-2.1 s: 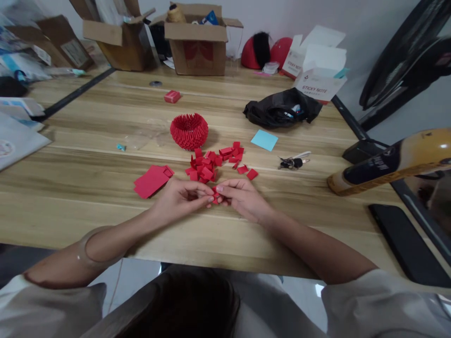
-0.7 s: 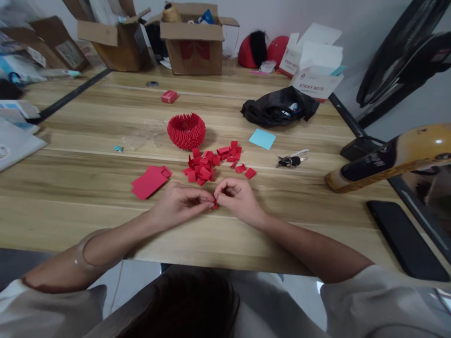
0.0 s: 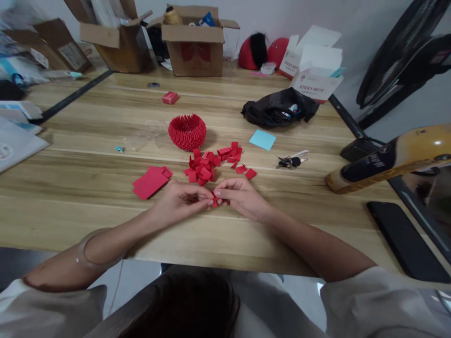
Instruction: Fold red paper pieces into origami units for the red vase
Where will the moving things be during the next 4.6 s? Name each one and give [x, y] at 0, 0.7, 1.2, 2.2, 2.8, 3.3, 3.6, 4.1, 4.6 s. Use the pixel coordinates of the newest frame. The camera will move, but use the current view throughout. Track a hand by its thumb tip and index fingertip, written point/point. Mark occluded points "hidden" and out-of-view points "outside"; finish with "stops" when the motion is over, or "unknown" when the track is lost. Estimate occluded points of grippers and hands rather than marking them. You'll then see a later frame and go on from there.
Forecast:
small folded red paper unit: [216, 200] [213, 194] [213, 200] [209, 189] [213, 189] [211, 190] [212, 189] [212, 193] [216, 186]
left hand: [211, 203]/[214, 204] [210, 199]/[212, 199] [211, 202]/[204, 202] [211, 187]/[208, 190] [210, 195]/[209, 197] [213, 197]/[212, 196] [211, 195]/[210, 197] [208, 196]/[208, 198] [202, 204]/[205, 206]
right hand: [214, 195]/[215, 196] [213, 191]/[211, 193] [210, 199]/[211, 197] [209, 196]/[212, 191] [218, 190]/[220, 193] [218, 195]/[210, 197] [215, 192]/[213, 191] [214, 195]/[210, 194] [217, 187]/[215, 182]

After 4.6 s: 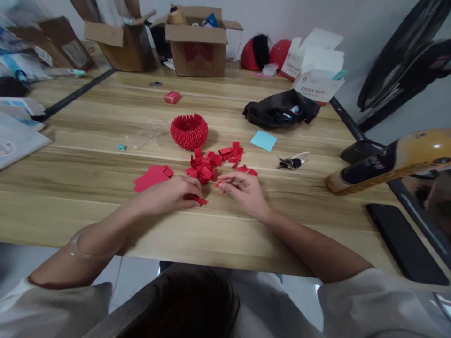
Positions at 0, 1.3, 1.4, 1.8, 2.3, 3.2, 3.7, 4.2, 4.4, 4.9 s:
small folded red paper unit: [218, 185] [217, 190] [216, 190] [220, 187] [217, 188] [215, 185] [214, 187] [212, 188] [213, 189] [211, 192]
strip of nested red origami units: [197, 199] [199, 186] [200, 186] [200, 185] [200, 184] [199, 185] [198, 188] [197, 189] stops
left hand: [203, 203]/[206, 205] [208, 194]/[201, 190] [209, 192]/[204, 188] [206, 192]/[206, 187] [207, 191]/[207, 186] [206, 191]/[205, 188] [206, 193]/[205, 191] [205, 193]/[205, 194] [203, 195]/[206, 197] [202, 198]/[208, 198]
right hand: [219, 186]/[217, 181] [217, 191]/[216, 189] [218, 192]/[216, 191] [217, 192]/[215, 188] [217, 191]/[221, 183] [219, 188]/[218, 185] [218, 188]/[220, 186] [218, 188]/[220, 186] [218, 189]/[219, 187] [216, 194]/[216, 190]

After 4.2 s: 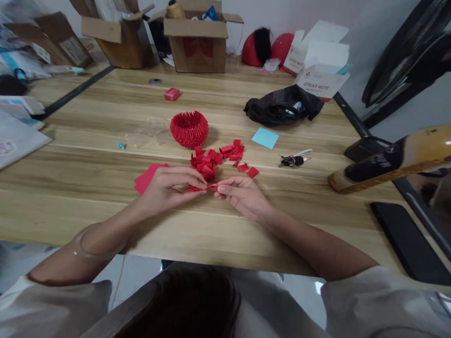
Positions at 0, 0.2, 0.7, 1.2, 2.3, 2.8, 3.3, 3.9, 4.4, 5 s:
strip of nested red origami units: [197, 189] [197, 190] [199, 192] [201, 189] [202, 190] [204, 183] [202, 186] [207, 198] stops
left hand: [205, 192]/[206, 194] [204, 194]/[206, 196] [203, 198]/[209, 198] [206, 195]/[209, 194] [209, 196]/[210, 193] [210, 186]/[210, 184] [212, 190]/[211, 193] [213, 181]/[214, 180] [211, 181]/[217, 174] [203, 174]/[207, 172]
right hand: [219, 188]/[220, 185] [218, 188]/[220, 186] [216, 193]/[217, 189] [216, 193]/[217, 190] [212, 192]/[213, 191] [215, 193]/[212, 190] [212, 194]/[209, 196] [219, 182]/[214, 181] [220, 181]/[212, 183] [222, 180]/[214, 179]

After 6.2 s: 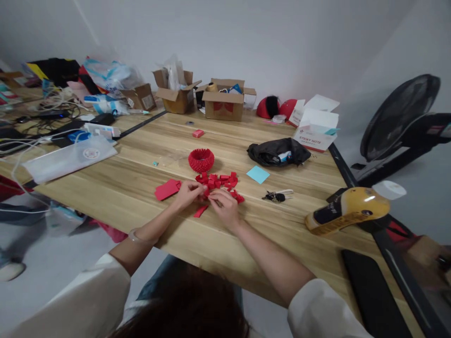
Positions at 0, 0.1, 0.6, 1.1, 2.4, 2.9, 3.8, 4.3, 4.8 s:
left hand: [208, 188]/[205, 197] [210, 191]/[207, 197] [208, 192]/[209, 190] [211, 195]/[211, 193] [211, 196]/[207, 191] [210, 194]/[206, 192] [212, 198]/[208, 197] stops
right hand: [211, 198]/[206, 201] [211, 198]/[206, 201] [212, 194]/[212, 194] [213, 192]/[215, 194] [215, 198]/[211, 196] [215, 199]/[207, 199] [212, 200]/[210, 202] [215, 196]/[214, 192] [214, 195]/[213, 200]

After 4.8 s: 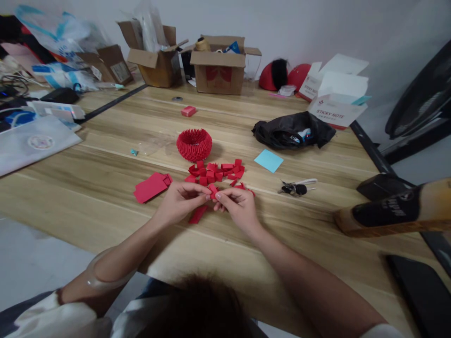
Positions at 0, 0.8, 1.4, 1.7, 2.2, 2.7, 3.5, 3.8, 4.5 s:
right hand: [216, 194]/[214, 200] [214, 196]/[213, 199] [215, 194]/[215, 197] [215, 198]/[216, 201] [214, 205]/[204, 204] [220, 193]/[213, 192] [216, 199]/[216, 198] stops

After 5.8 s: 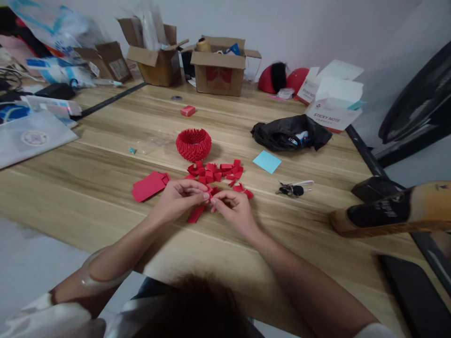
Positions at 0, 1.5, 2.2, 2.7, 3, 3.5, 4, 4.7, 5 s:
left hand: [211, 197]/[209, 191] [213, 201]/[209, 198] [209, 198]/[206, 192] [211, 198]/[206, 189] [214, 203]/[211, 195] [216, 206]/[215, 201] [212, 205]/[214, 203] stops
right hand: [211, 200]/[210, 205] [216, 201]/[212, 204] [213, 205]/[209, 207] [210, 202]/[210, 208] [217, 194]/[216, 197] [216, 194]/[216, 196] [214, 198]/[218, 194] stops

